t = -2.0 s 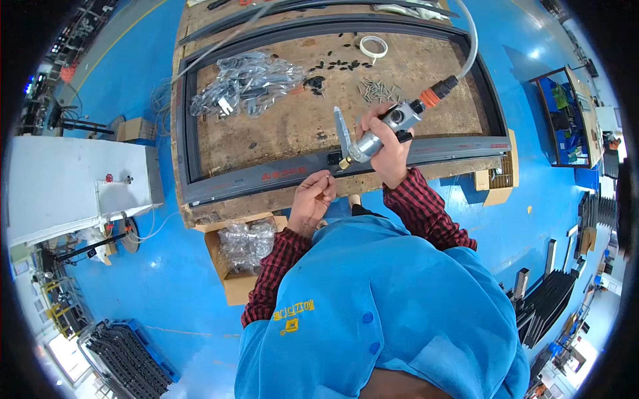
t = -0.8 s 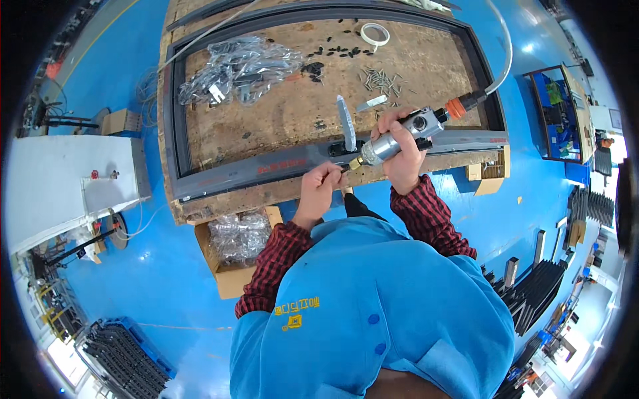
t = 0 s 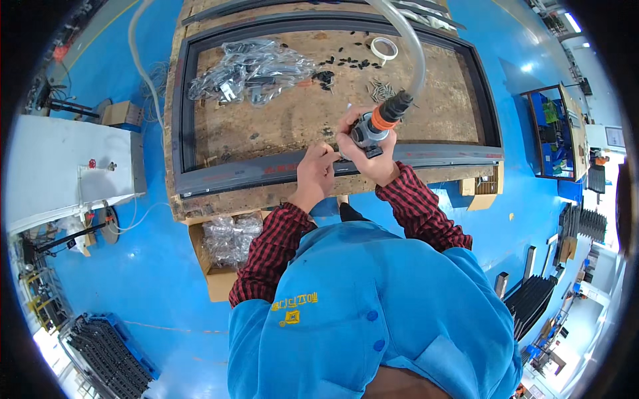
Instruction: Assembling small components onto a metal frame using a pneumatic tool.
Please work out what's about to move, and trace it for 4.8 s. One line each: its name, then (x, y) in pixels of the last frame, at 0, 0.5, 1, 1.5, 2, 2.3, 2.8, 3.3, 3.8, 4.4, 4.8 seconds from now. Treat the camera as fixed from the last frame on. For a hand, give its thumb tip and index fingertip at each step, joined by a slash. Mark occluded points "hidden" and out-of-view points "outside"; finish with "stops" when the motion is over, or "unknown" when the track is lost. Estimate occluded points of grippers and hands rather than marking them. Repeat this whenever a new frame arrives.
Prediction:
silver pneumatic screwdriver with orange collar: (373, 126) (369, 142) (369, 143) (372, 143) (372, 149) (373, 150) (350, 164) (359, 137) (334, 125) (366, 128) (362, 128)
black window handle with plastic-wrapped lever: (355, 131) (351, 128) (352, 126) (350, 126) (350, 127) (348, 127) (360, 135) (357, 121) (357, 121) (357, 121) (337, 153)
left hand: (331, 161)/(342, 155) (337, 162)/(338, 150) (341, 164)/(340, 153) (342, 163)/(340, 153) (342, 165)/(340, 154) (338, 159)/(337, 150) (349, 145)/(347, 145) (307, 148)/(305, 149) (337, 148)/(323, 148) (337, 157)/(331, 147) (342, 161)/(338, 148)
right hand: (343, 138)/(347, 122) (342, 152)/(340, 135) (345, 145)/(350, 133) (348, 145)/(357, 131) (346, 148)/(354, 135) (347, 147)/(355, 136) (325, 170)/(330, 152) (324, 149)/(334, 125) (313, 138)/(326, 116) (339, 132)/(341, 122) (338, 135)/(340, 126)

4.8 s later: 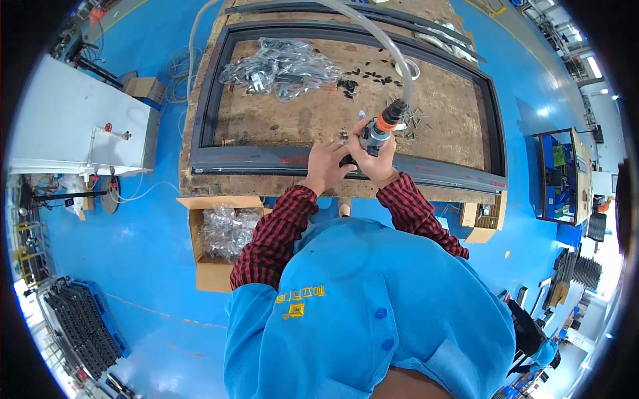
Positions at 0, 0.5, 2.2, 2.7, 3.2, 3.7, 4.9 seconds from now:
silver pneumatic screwdriver with orange collar: (377, 131) (383, 127) (424, 145) (415, 104) (413, 125) (419, 125) (419, 125)
black window handle with plastic-wrapped lever: (348, 158) (348, 158) (363, 149) (359, 147) (349, 147) (346, 149) (342, 128)
left hand: (352, 166)/(350, 153) (355, 164)/(351, 155) (353, 168)/(354, 155) (351, 166)/(349, 155) (326, 108)/(326, 113) (359, 171)/(357, 155) (343, 119)/(359, 122)
right hand: (353, 137)/(356, 128) (357, 133)/(362, 125) (392, 146)/(400, 138) (410, 119)/(416, 108) (400, 132)/(398, 122) (371, 159)/(372, 150) (378, 127)/(379, 126)

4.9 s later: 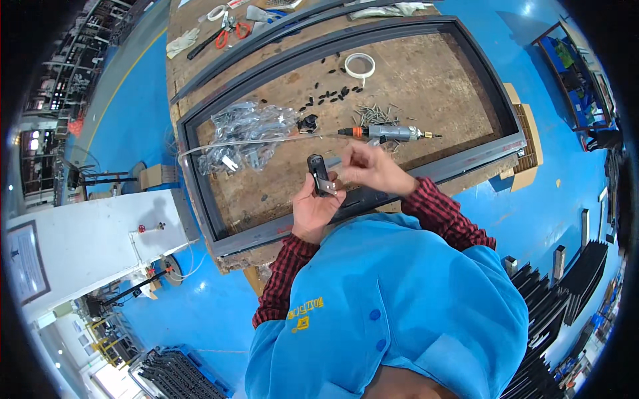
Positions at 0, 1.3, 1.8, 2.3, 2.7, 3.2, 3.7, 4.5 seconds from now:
black window handle with plastic-wrapped lever: (318, 175) (316, 176) (325, 162) (319, 187) (318, 187) (326, 186) (340, 202) (334, 203)
forked silver metal plate: (326, 187) (361, 169) (362, 149) (342, 189) (339, 189) (336, 188) (365, 199) (360, 186)
left hand: (311, 174)/(328, 168) (346, 199)/(334, 175) (342, 188)/(321, 149) (344, 212)/(322, 155) (351, 204)/(316, 151) (349, 211)/(313, 162) (360, 219)/(341, 177) (357, 210)/(333, 175)
right hand: (342, 172)/(344, 169) (352, 185)/(359, 184) (357, 149)/(358, 149) (348, 187)/(353, 184) (343, 183)/(350, 174) (377, 197)/(376, 185) (368, 203)/(374, 196) (351, 186)/(353, 191)

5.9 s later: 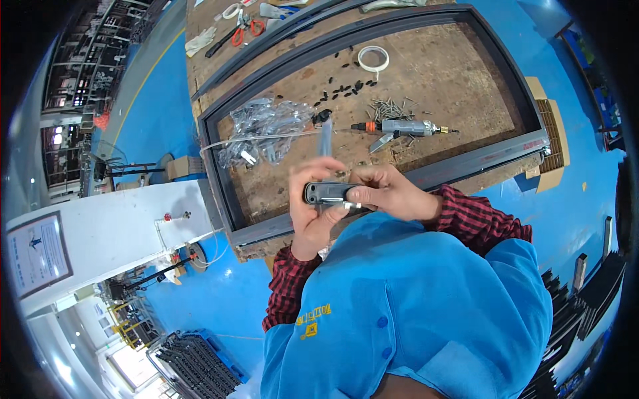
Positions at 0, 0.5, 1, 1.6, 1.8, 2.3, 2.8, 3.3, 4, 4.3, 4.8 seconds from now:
black window handle with plastic-wrapped lever: (327, 186) (320, 173) (341, 182) (342, 183) (350, 178) (346, 177) (332, 193) (332, 210) (342, 222) (360, 249) (365, 242)
forked silver metal plate: (339, 202) (310, 171) (358, 195) hidden hidden hidden hidden hidden (354, 217) (377, 242) hidden
left hand: (349, 202)/(324, 172) (329, 189)/(333, 179) (341, 198)/(339, 199) (333, 200)/(329, 189) (339, 200)/(337, 189) (327, 193)/(328, 187) (310, 199)/(305, 192) (298, 183)/(291, 179) (343, 231)/(329, 227) (362, 257)/(343, 253) (372, 260)/(345, 246)
right hand: (347, 197)/(356, 200) (339, 199)/(341, 204) (352, 169)/(341, 164) (371, 184)/(357, 176) (376, 186)/(365, 179) (363, 194)/(358, 189) (354, 195)/(352, 190) (345, 188)/(349, 183) (359, 218)/(374, 227) (384, 251)/(396, 255) (376, 258)/(377, 249)

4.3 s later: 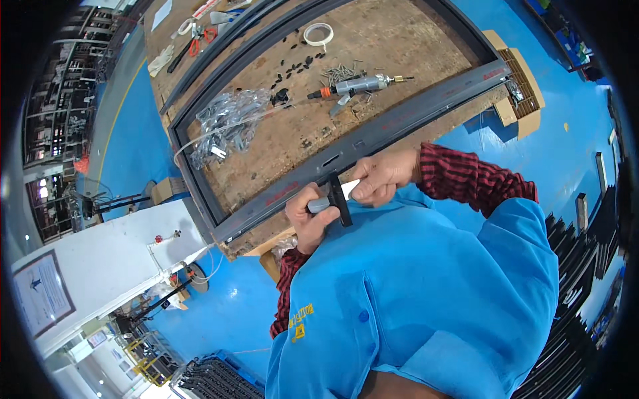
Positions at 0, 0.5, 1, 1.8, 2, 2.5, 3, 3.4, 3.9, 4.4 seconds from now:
black window handle with plastic-wrapped lever: (334, 201) (338, 193) (320, 177) (311, 187) (319, 186) (328, 184) (335, 179) (335, 173) (320, 135) (300, 136)
forked silver metal plate: (349, 189) hidden hidden (320, 178) (330, 179) hidden hidden hidden hidden hidden
left hand: (340, 211)/(320, 212) (350, 212)/(320, 203) (337, 198)/(298, 175) (333, 193)/(316, 179) (342, 194)/(326, 181) (352, 198)/(335, 185) (359, 192)/(343, 172) (347, 175)/(336, 163) (334, 146)/(310, 130) (302, 152)/(279, 147)
right hand: (359, 197)/(374, 199) (354, 207)/(353, 199) (330, 186)/(327, 172) (329, 172)/(341, 170) (340, 174)/(354, 173) (350, 184)/(357, 180) (358, 179)/(366, 176) (360, 183)/(369, 177) (334, 149)/(335, 143) (305, 132)/(306, 124)

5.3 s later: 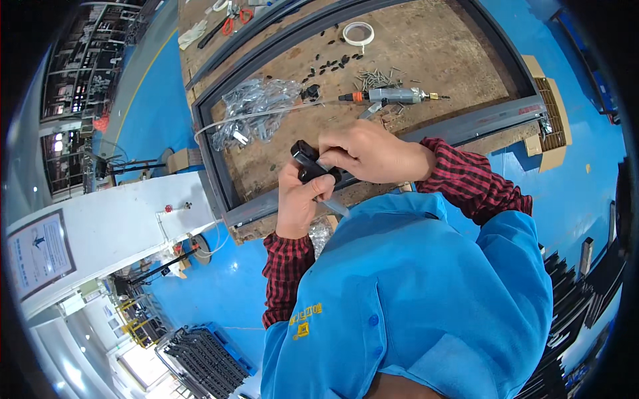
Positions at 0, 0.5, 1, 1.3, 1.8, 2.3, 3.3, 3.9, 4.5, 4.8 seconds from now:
black window handle with plastic-wrapped lever: (313, 167) (311, 179) (320, 183) (320, 178) (348, 182) (361, 195) (331, 138) (332, 159) (340, 165) (339, 167)
forked silver metal plate: hidden hidden (329, 174) (342, 174) (359, 173) (378, 195) hidden hidden hidden hidden
left hand: (325, 178)/(319, 159) (335, 182)/(332, 176) (342, 195)/(338, 176) (352, 193)/(342, 157) (354, 204)/(369, 170) (363, 210)/(381, 190) (314, 153)/(330, 144) (330, 160)/(332, 160) (333, 170)/(335, 170) (333, 171)/(334, 171)
right hand: (327, 160)/(333, 156) (323, 158)/(329, 157) (332, 172)/(325, 158) (344, 183)/(344, 164) (363, 149)/(352, 138) (366, 173)/(358, 171) (361, 133)/(360, 135) (357, 148)/(354, 146) (364, 150)/(362, 150) (365, 152)/(360, 150)

